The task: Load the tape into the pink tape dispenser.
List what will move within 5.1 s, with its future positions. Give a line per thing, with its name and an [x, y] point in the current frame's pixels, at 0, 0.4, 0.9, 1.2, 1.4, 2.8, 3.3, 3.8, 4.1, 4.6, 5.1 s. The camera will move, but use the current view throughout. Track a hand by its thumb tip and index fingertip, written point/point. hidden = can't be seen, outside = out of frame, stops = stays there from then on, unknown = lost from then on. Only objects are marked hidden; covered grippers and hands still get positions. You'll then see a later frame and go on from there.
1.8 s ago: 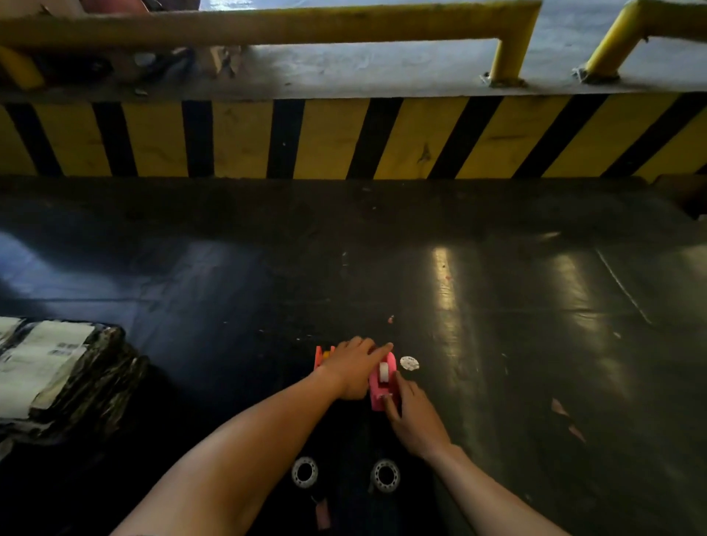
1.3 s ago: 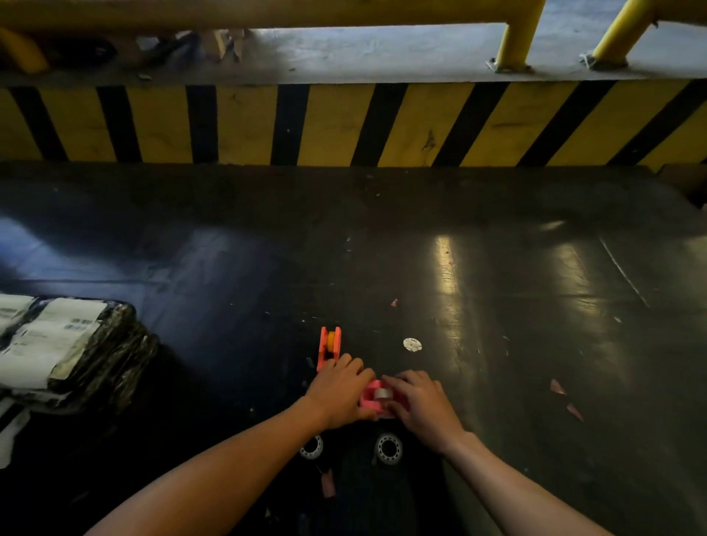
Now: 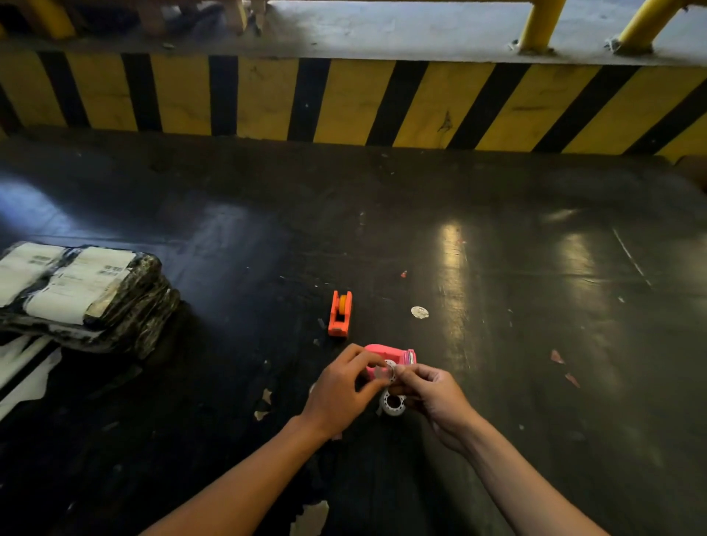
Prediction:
thin white tape roll: [389, 372] [437, 383] [438, 397] [446, 403] stops
clear plastic spindle: [382, 372] [356, 359] [351, 371] [353, 373] [349, 374] [368, 373] [368, 379] [374, 375] [375, 371] [372, 374] [370, 385]
clear tape roll: [392, 402] [392, 402] [392, 402] [392, 402] [394, 402] [375, 372] [374, 379] [376, 374] [378, 370] [372, 368] [370, 384]
left hand: [389, 376]/[387, 364] [360, 362]/[356, 350] [349, 375]/[348, 359] [351, 379]/[351, 363] [348, 381]/[349, 364] [365, 380]/[365, 362] [370, 383]/[365, 367] [367, 374]/[368, 360] [368, 379]/[365, 361] [368, 376]/[362, 358] [372, 390]/[370, 367]
right hand: [396, 366]/[389, 374] [429, 384]/[440, 392] [417, 388]/[428, 387] [374, 390]/[403, 374] [384, 403]/[394, 389] [379, 383]/[369, 354] [379, 391]/[367, 361] [388, 381]/[375, 360] [393, 374]/[378, 364] [386, 368]/[379, 362] [384, 372]/[382, 366]

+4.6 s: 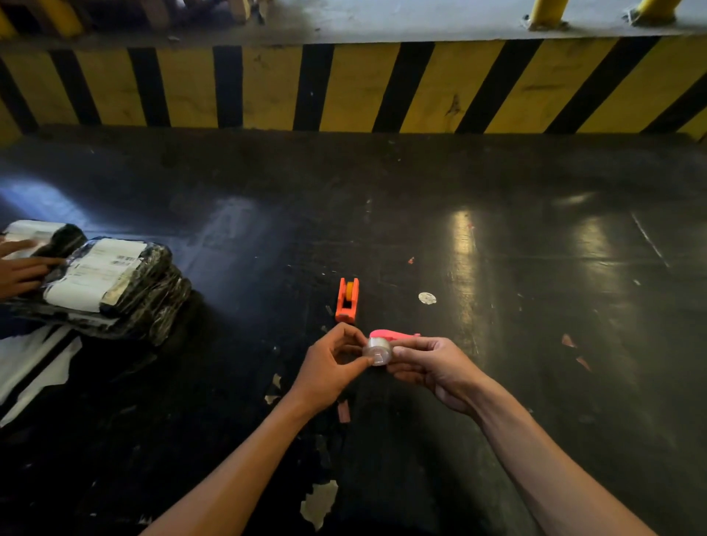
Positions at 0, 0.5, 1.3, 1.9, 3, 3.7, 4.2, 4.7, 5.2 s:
clear tape roll: [378, 351] [376, 367] [373, 362] [387, 350] [386, 342] [394, 343] stops
left hand: [374, 360]/[368, 342] [378, 373]/[376, 351] [372, 366]/[367, 350] [381, 354]/[378, 336] [384, 345]/[388, 330] [387, 345]/[389, 330] [386, 346]/[388, 330] [385, 347]/[388, 330] [371, 346]/[374, 322]
right hand: [392, 351]/[385, 346] [390, 356]/[388, 350] [388, 361]/[384, 355] [391, 352]/[394, 339] [398, 340]/[391, 335] [428, 342]/[419, 335] [439, 356]/[422, 344] [419, 373]/[422, 345] [408, 362]/[418, 315]

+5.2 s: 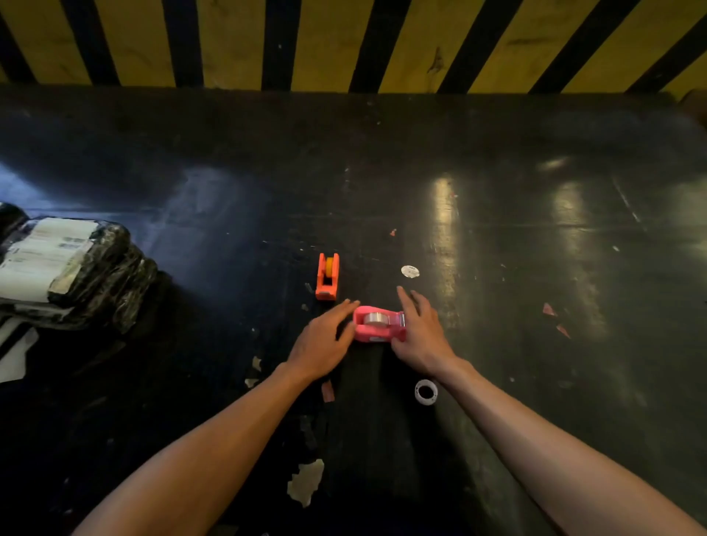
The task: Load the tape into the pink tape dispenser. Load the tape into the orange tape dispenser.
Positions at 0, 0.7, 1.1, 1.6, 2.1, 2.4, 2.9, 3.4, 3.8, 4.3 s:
pink tape dispenser: [379, 325] [402, 272] stops
orange tape dispenser body: [329, 276] [329, 276] [329, 276] [332, 285] [354, 300] [373, 307] [365, 312] [379, 311] [378, 315] [378, 327]
orange dispenser side panel: [320, 275] [320, 275] [320, 275] [323, 282] [338, 299] [296, 302] [293, 306] [289, 310] stops
clear tape roll: [377, 319] [406, 269] stops
yellow tape roll: [329, 267] [329, 267] [329, 267] [331, 273] [352, 287] [368, 291] [355, 297] [313, 309] [323, 323] [317, 325]
left hand: [354, 325]/[357, 299] [291, 328]/[280, 307] [287, 316]/[277, 298] [322, 282]/[326, 280] [340, 296]/[338, 292] [303, 306]/[293, 297] [336, 292]/[333, 285] [322, 316]/[319, 297] [331, 329]/[331, 306] [312, 377]/[326, 345]
right hand: [392, 339]/[402, 290] [388, 286]/[417, 272] [379, 267]/[415, 245] [335, 281]/[332, 277] [357, 305]/[355, 288] [371, 309]/[372, 290] [364, 317]/[361, 296] [378, 318]/[380, 298] [376, 319]/[379, 302] [377, 333]/[377, 314]

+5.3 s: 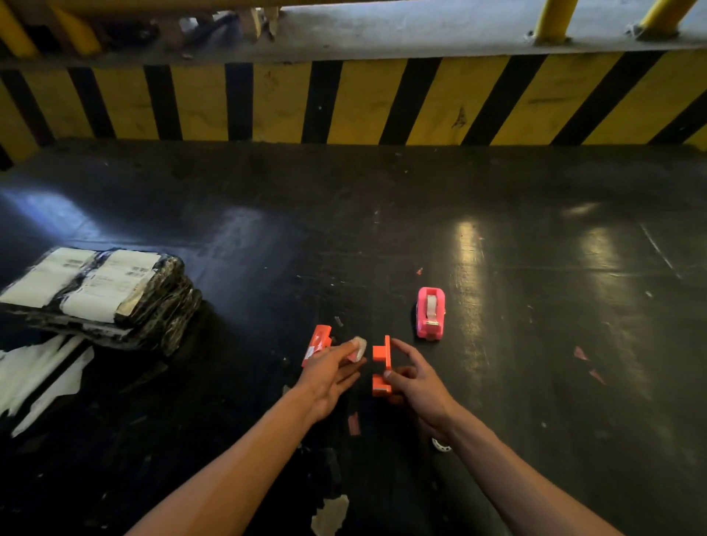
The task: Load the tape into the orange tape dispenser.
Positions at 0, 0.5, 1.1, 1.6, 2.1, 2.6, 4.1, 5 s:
orange tape dispenser body: [384, 367] [377, 373] [384, 374] [386, 372] [377, 370] [377, 372] [371, 405] [359, 409]
orange dispenser side panel: [317, 344] [317, 344] [322, 340] [325, 353] [355, 364] [359, 369] [368, 414] [356, 416]
clear tape roll: [357, 349] [368, 360] [382, 358] [385, 357] [377, 354] [378, 358] [363, 402] [353, 404]
left hand: [358, 346]/[358, 345] [369, 351]/[371, 347] [329, 344]/[325, 321] [334, 355]/[321, 319] [359, 363]/[359, 328] [360, 366]/[362, 334] [358, 422]/[355, 371] [361, 419]/[361, 390]
right hand: [383, 375]/[386, 341] [377, 383]/[378, 342] [384, 385]/[386, 342] [388, 382]/[391, 340] [377, 380]/[380, 338] [379, 382]/[380, 341] [388, 414]/[373, 383] [358, 390]/[364, 392]

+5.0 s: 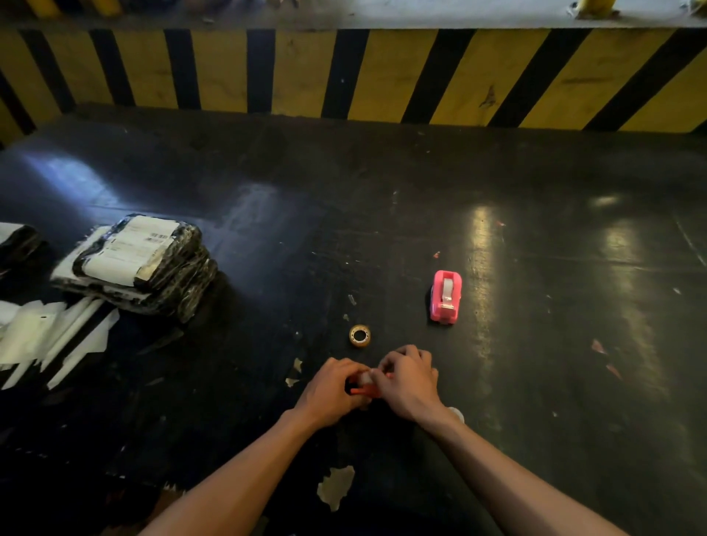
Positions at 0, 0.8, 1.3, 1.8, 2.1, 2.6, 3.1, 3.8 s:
orange tape dispenser body: [369, 386] [380, 385] [380, 385] [366, 387] [390, 347] [397, 295] stops
orange dispenser side panel: [366, 392] [378, 394] [378, 394] [361, 395] [383, 347] [391, 295] [393, 289] [393, 289]
thin white tape roll: [455, 417] [455, 417] [455, 417] [455, 417] [455, 417] [455, 417] [455, 417] [364, 337]
clear tape roll: [363, 380] [369, 380] [369, 380] [361, 382] [389, 326] [395, 302] [401, 279] [401, 279]
yellow tape roll: [359, 335] [359, 335] [359, 335] [359, 335] [359, 335] [359, 335] [359, 335] [329, 311]
left hand: [371, 395]/[372, 368] [371, 395]/[372, 368] [359, 401]/[372, 362] [321, 353]/[308, 326] [325, 350]/[312, 323] [324, 351]/[312, 323] [339, 354]/[327, 322] [334, 321]/[329, 294]
right hand: [370, 367]/[375, 370] [411, 381]/[415, 387] [417, 382]/[410, 376] [364, 404]/[348, 357] [377, 340]/[383, 313] [385, 282]/[407, 266] [409, 358]/[419, 347] [360, 333]/[357, 323]

